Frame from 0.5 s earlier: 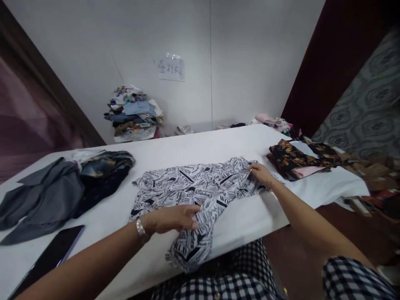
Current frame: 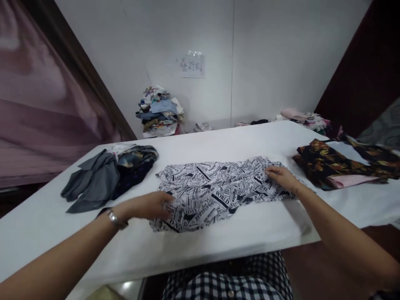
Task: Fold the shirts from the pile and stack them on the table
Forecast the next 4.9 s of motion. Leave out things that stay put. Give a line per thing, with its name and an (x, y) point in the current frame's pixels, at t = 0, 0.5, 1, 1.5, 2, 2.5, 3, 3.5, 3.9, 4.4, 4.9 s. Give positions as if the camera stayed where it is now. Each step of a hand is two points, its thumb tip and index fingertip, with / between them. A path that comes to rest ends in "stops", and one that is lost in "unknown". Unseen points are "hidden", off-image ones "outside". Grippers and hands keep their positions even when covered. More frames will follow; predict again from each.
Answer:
black and white newspaper-print shirt: (219, 190) (214, 185) (216, 184) (213, 184) (212, 186) (214, 187) (214, 186) (214, 186) (220, 189) (227, 188) (243, 183)
right hand: (266, 173)/(265, 175) (254, 161)/(254, 160) (258, 163)/(255, 161) (255, 160)/(253, 158) (231, 176)/(231, 169) (245, 167)/(249, 158) (241, 169)/(243, 161) (244, 171)/(245, 164) (208, 175)/(210, 165) (193, 194)/(195, 181) (219, 166)/(213, 167)

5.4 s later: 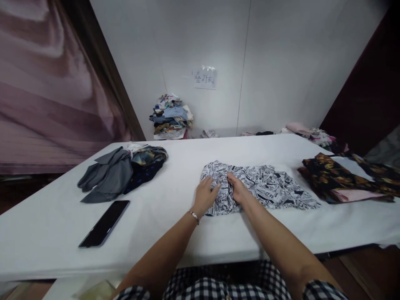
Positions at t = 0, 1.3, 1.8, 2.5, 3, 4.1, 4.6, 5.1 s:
black and white newspaper-print shirt: (251, 187) (244, 190) (243, 190) (246, 189) (249, 186) (253, 189) (247, 188) (221, 190)
left hand: (219, 185)/(215, 179) (220, 169)/(218, 161) (224, 163)/(222, 167) (221, 175)/(221, 173) (231, 192)/(229, 191) (208, 180)/(200, 177) (208, 182)/(208, 182) (196, 174)/(196, 173)
right hand: (227, 174)/(225, 172) (231, 170)/(227, 166) (228, 170)/(227, 168) (232, 176)/(225, 171) (235, 178)/(226, 177) (227, 186)/(228, 175) (223, 168)/(228, 164) (202, 170)/(198, 168)

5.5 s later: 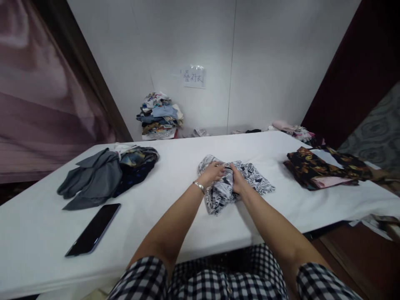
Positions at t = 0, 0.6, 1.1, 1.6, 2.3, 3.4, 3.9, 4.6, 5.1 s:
black and white newspaper-print shirt: (230, 182) (232, 183) (232, 182) (232, 182) (232, 185) (224, 175) (215, 175) (215, 194) (216, 193)
left hand: (225, 165)/(222, 164) (215, 200)/(211, 192) (215, 206)/(217, 206) (212, 208)/(216, 207) (214, 168)/(209, 161) (225, 151)/(223, 152) (196, 188)/(197, 185) (195, 192)/(190, 183) (204, 178)/(200, 178)
right hand: (228, 163)/(217, 167) (234, 182)/(236, 168) (236, 185)/(240, 171) (236, 186)/(236, 172) (250, 199)/(252, 190) (240, 177)/(241, 176) (240, 191)/(236, 189) (232, 188)/(236, 178) (231, 183)/(235, 175)

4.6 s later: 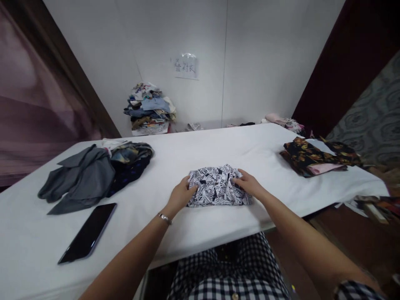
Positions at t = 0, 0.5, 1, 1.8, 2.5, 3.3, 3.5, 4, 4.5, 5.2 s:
left hand: (197, 185)/(190, 177) (204, 171)/(201, 172) (198, 169)/(195, 170) (197, 168)/(195, 168) (204, 162)/(200, 162) (217, 165)/(219, 164) (227, 171)/(231, 170) (222, 166)/(222, 164) (221, 169)/(223, 163) (226, 153)/(225, 155)
right hand: (233, 180)/(236, 169) (233, 175)/(235, 166) (237, 177)/(234, 164) (231, 178)/(230, 173) (232, 169)/(233, 165) (231, 170)/(230, 161) (231, 164)/(229, 166) (228, 166)/(230, 161) (228, 175)/(227, 171) (233, 164)/(230, 157)

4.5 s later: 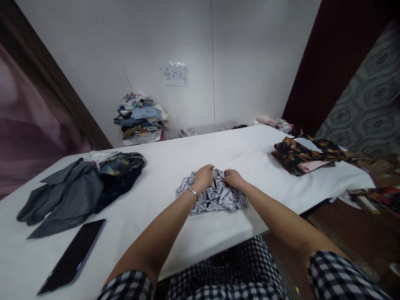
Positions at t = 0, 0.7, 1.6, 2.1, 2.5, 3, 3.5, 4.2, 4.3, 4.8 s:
black and white newspaper-print shirt: (212, 193) (213, 189) (210, 190) (201, 177) (198, 176) (205, 178) (202, 176) (201, 177) (200, 178) (203, 177)
left hand: (214, 174)/(217, 168) (219, 158)/(218, 160) (193, 186)/(189, 185) (179, 168)/(174, 170) (191, 186)/(191, 189) (193, 163)/(190, 163) (191, 161)/(190, 165) (200, 177)/(198, 171) (196, 173)/(195, 169) (190, 178)/(186, 177)
right hand: (222, 181)/(221, 176) (225, 169)/(222, 162) (227, 180)/(228, 168) (224, 165)/(226, 158) (216, 183)/(213, 181) (211, 158)/(215, 156) (213, 158)/(213, 159) (206, 175)/(207, 167) (208, 169)/(208, 165) (213, 193)/(210, 197)

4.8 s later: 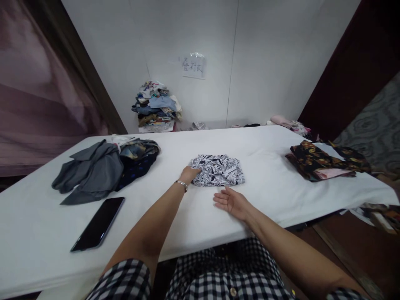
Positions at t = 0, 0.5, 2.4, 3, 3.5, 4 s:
black and white newspaper-print shirt: (216, 170) (215, 173) (324, 152) (324, 153) (324, 154) (336, 157)
right hand: (225, 186)/(221, 190) (221, 168)/(215, 169) (345, 161)/(344, 158) (307, 147)/(312, 144) (312, 155)/(313, 151) (292, 155)/(289, 152)

